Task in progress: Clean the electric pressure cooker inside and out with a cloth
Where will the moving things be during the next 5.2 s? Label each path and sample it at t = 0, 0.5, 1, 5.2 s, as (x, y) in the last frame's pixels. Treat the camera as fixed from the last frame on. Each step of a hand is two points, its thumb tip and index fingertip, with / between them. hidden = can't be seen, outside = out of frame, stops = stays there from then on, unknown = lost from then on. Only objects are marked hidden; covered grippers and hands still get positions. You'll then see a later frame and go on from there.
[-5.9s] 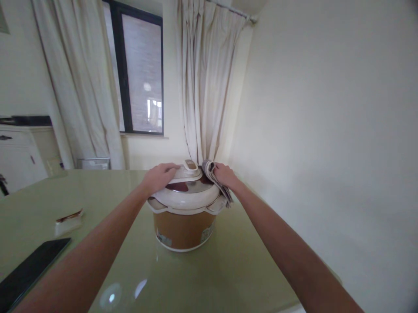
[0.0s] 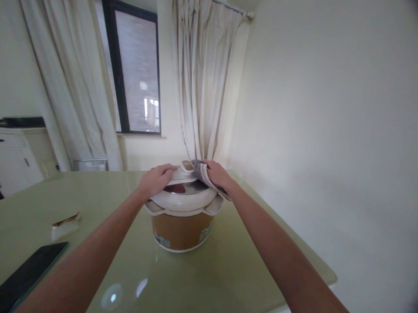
gray patterned cloth: (208, 177) (219, 181) (206, 173) (186, 231)
right hand: (203, 168)/(198, 165) (215, 171)/(211, 172) (201, 162)/(198, 163) (173, 259)/(165, 236)

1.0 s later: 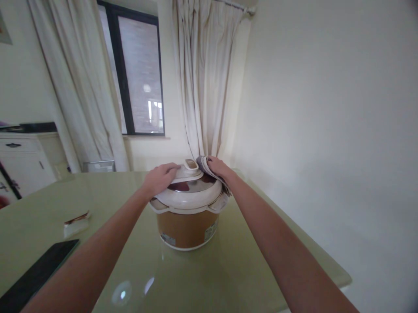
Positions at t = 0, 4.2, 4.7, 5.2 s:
gray patterned cloth: (209, 170) (191, 229) (196, 239) (226, 209)
right hand: (204, 160)/(201, 161) (179, 256)/(171, 233) (195, 266)/(181, 247) (227, 193)/(217, 185)

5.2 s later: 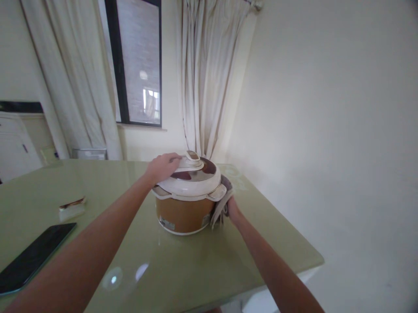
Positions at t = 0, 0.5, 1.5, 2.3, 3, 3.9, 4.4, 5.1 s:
gray patterned cloth: (223, 199) (206, 179) (204, 179) (210, 172) (206, 172) (210, 171) (207, 176) (211, 178)
right hand: (225, 185)/(216, 177) (204, 179)/(201, 169) (201, 176)/(203, 171) (207, 164)/(207, 160) (202, 165)/(203, 157) (206, 159)/(205, 156) (203, 166)/(205, 163) (212, 170)/(210, 163)

